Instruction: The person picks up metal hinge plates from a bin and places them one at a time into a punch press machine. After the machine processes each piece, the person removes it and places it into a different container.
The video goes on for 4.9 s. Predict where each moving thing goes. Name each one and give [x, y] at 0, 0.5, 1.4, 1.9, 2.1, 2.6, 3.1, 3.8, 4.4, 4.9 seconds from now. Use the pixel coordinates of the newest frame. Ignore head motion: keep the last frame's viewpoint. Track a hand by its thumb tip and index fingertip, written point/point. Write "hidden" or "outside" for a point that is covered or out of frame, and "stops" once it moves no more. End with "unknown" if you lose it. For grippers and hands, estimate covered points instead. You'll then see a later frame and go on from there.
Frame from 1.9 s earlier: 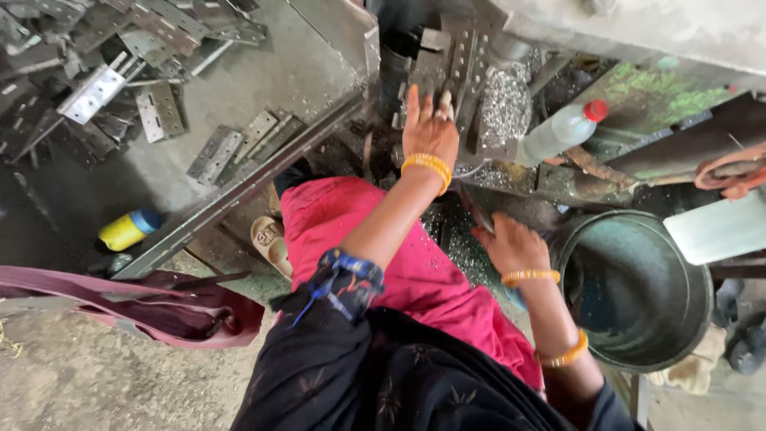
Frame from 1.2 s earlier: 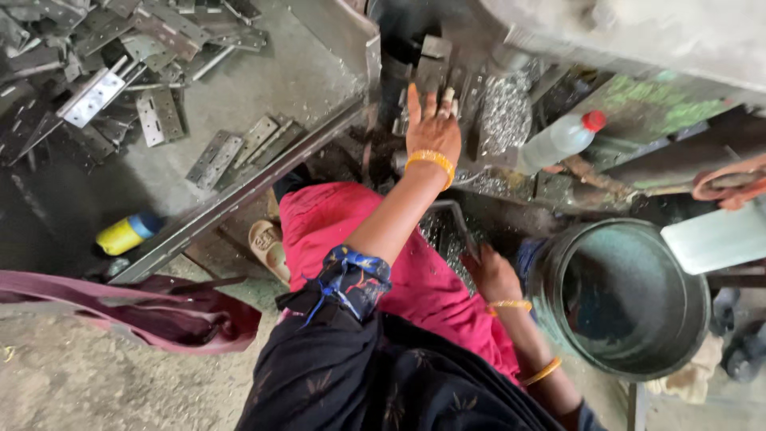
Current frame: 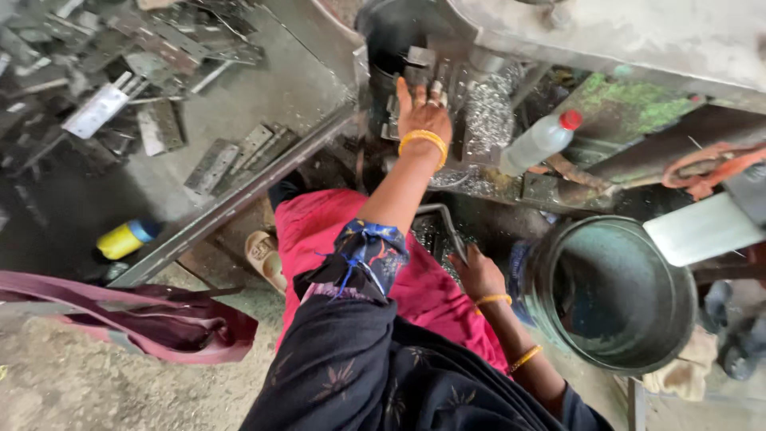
steel hinge with holes: [446, 89] [448, 94] [442, 127] [445, 129] [445, 116] [452, 112] [441, 105] [452, 100] stops
steel hinge with holes: [212, 166] [212, 166] [212, 166] [212, 166] [212, 166] [212, 166] [212, 166] [212, 166] [241, 133] [448, 150]
left hand: [437, 115]/[439, 97] [455, 150]/[455, 134] [431, 155]/[433, 129] [435, 142]/[435, 123] [435, 136]/[436, 119] [432, 135]/[435, 115] [435, 122]/[431, 116] [306, 140]/[304, 128] [231, 138]/[227, 129] [446, 182]/[433, 167]
right hand: [451, 258]/[468, 258] [457, 249]/[476, 243] [452, 262]/[467, 266] [468, 252]/[485, 252] [457, 256]/[473, 258] [457, 257]/[474, 262] [460, 262]/[480, 258] [458, 257]/[478, 257] [456, 252]/[474, 247] [457, 252]/[479, 250]

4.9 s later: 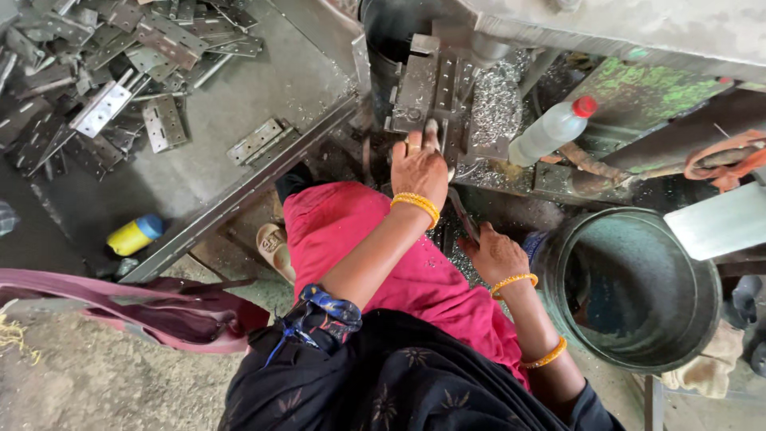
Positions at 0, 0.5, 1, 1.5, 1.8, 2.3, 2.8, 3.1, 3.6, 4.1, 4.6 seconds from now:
bent metal machine lever: [461, 212] [458, 222] [463, 214] [460, 214] [452, 217] [444, 224] [466, 199] [473, 197] [472, 195] [457, 225] [461, 229]
steel hinge with holes: [446, 135] [440, 117] [453, 92] [446, 97] [438, 90] [453, 84] [471, 78] [490, 143] [463, 115] [448, 114] [453, 112]
left hand: [448, 169]/[434, 154] [442, 135]/[436, 132] [443, 134]/[440, 129] [435, 131]/[434, 116] [432, 129]/[430, 115] [417, 120]/[421, 98] [440, 111]/[439, 80] [438, 166]/[439, 147] [447, 146]/[436, 110] [445, 143]/[435, 114] [440, 145]/[437, 117]
right hand: [461, 240]/[483, 237] [461, 251]/[479, 252] [461, 243]/[479, 244] [475, 250]/[490, 246] [456, 246]/[475, 247] [449, 260]/[462, 257] [469, 236]/[487, 232] [474, 226]/[488, 219] [464, 227]/[493, 209] [460, 254]/[474, 254] [461, 257]/[474, 258]

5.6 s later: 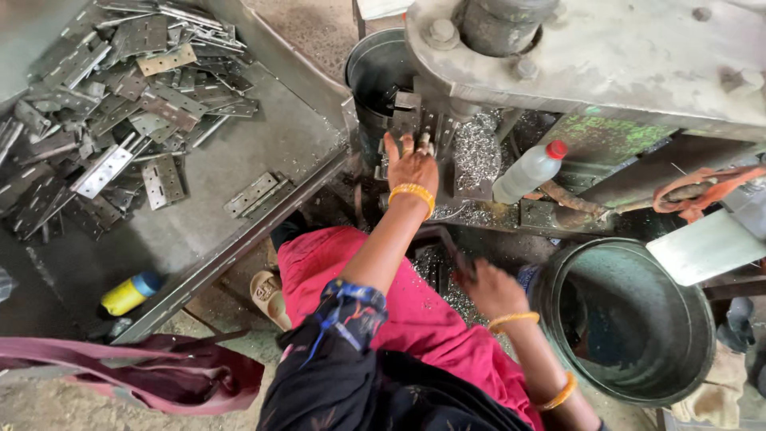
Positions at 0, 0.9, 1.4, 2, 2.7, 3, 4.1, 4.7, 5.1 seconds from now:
bent metal machine lever: [451, 248] [492, 284] [492, 284] [492, 284] [447, 251] [446, 258] [441, 238] [447, 244] [449, 251]
steel hinge with holes: [438, 132] [424, 117] [424, 117] [424, 117] [424, 117] [430, 113] hidden hidden hidden
steel hinge with holes: [251, 194] [241, 195] [299, 180] [407, 237] [428, 175] [428, 156] [429, 140] [427, 179] [426, 159]
left hand: [422, 166]/[424, 147] [243, 202]/[226, 181] [303, 180]/[294, 161] [404, 231]/[395, 199] [424, 200]/[420, 184] [418, 178]/[419, 159] [417, 159]/[416, 154] [413, 213]/[416, 187] [431, 182]/[425, 181]
right hand: [460, 277]/[481, 274] [462, 250]/[478, 235] [412, 245]/[429, 207] [430, 244]/[420, 225] [454, 280]/[469, 268] [449, 280]/[461, 286] [463, 255]/[471, 269] [443, 269]/[468, 253] [443, 274]/[467, 259]

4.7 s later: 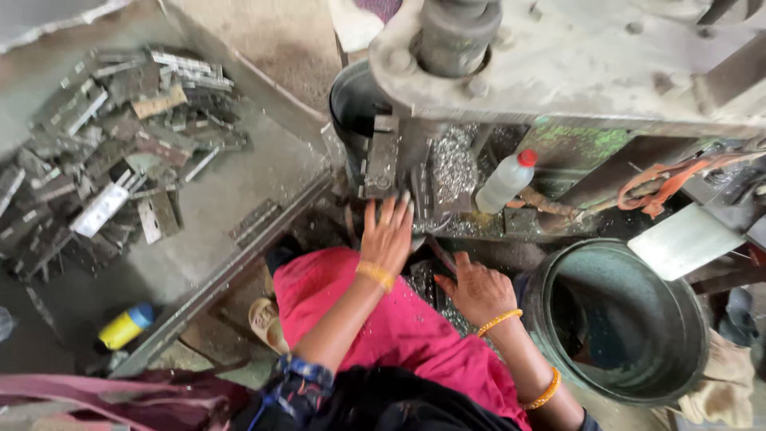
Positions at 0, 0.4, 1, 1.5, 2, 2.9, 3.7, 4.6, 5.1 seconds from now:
bent metal machine lever: [439, 251] [442, 259] [441, 262] [440, 268] [441, 262] [443, 262] [443, 257] stops
steel hinge with holes: [414, 192] [413, 173] [416, 175] [416, 178] [416, 165] [416, 140] [408, 160] [413, 142] hidden
steel hinge with holes: [158, 217] [158, 217] [158, 217] [158, 217] [158, 217] [158, 217] [154, 210] [414, 176] [420, 177]
left hand: [406, 225]/[408, 200] [422, 195]/[417, 194] [409, 189]/[406, 167] [409, 197]/[406, 174] [409, 190]/[408, 170] [411, 175]/[412, 157] [182, 216]/[155, 213] [411, 200]/[413, 177] [420, 207]/[417, 200]
right hand: [438, 277]/[462, 260] [439, 281]/[462, 266] [451, 280]/[466, 286] [451, 285]/[462, 294] [448, 280]/[462, 289] [457, 290]/[467, 289] [471, 247]/[483, 244] [456, 242]/[468, 238] [453, 268]/[471, 265]

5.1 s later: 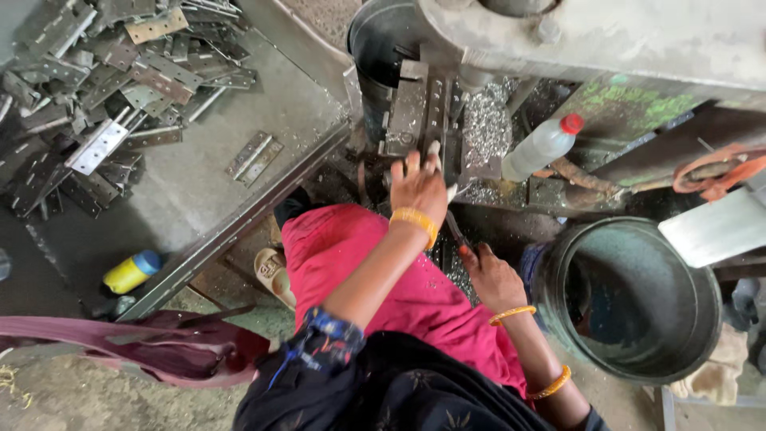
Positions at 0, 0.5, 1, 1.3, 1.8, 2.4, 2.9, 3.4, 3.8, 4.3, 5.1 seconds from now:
bent metal machine lever: [456, 230] [454, 250] [454, 243] [452, 241] [453, 246] [455, 235] [456, 227] [460, 235] [456, 237] stops
steel hinge with holes: [440, 146] [436, 149] [443, 132] [444, 120] [447, 114] [443, 126] [438, 154] [440, 146] [437, 148] [440, 148] [439, 134]
left hand: [433, 179]/[430, 172] [428, 177]/[424, 151] [428, 155]/[426, 139] [427, 144]/[426, 129] [432, 137]/[431, 123] [452, 174]/[453, 158] [430, 181]/[428, 164] [431, 174]/[426, 151] [430, 175]/[424, 156] [424, 180]/[426, 164] [428, 155]/[426, 149]
right hand: [463, 246]/[481, 244] [455, 275]/[475, 280] [461, 261]/[473, 277] [465, 257]/[471, 270] [459, 266]/[473, 280] [462, 271]/[482, 257] [463, 257]/[487, 246] [470, 263]/[490, 259] [464, 267]/[484, 268] [471, 265]/[488, 264] [469, 271]/[489, 270]

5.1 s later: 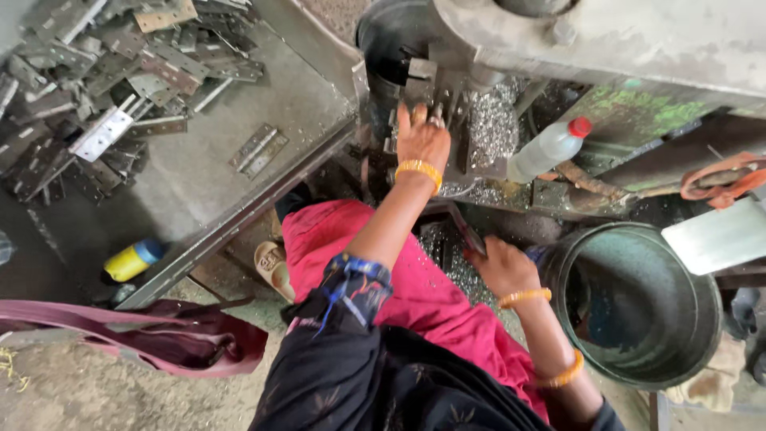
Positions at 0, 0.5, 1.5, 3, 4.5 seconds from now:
steel hinge with holes: [257, 150] [257, 150] [242, 149] [443, 121] [446, 105]
steel hinge with holes: [448, 113] [451, 94] [449, 104] [446, 78] hidden
left hand: [435, 135]/[433, 129] [437, 128]/[434, 129] [250, 152]/[236, 133] [433, 153]/[431, 129] [433, 136]/[433, 120]

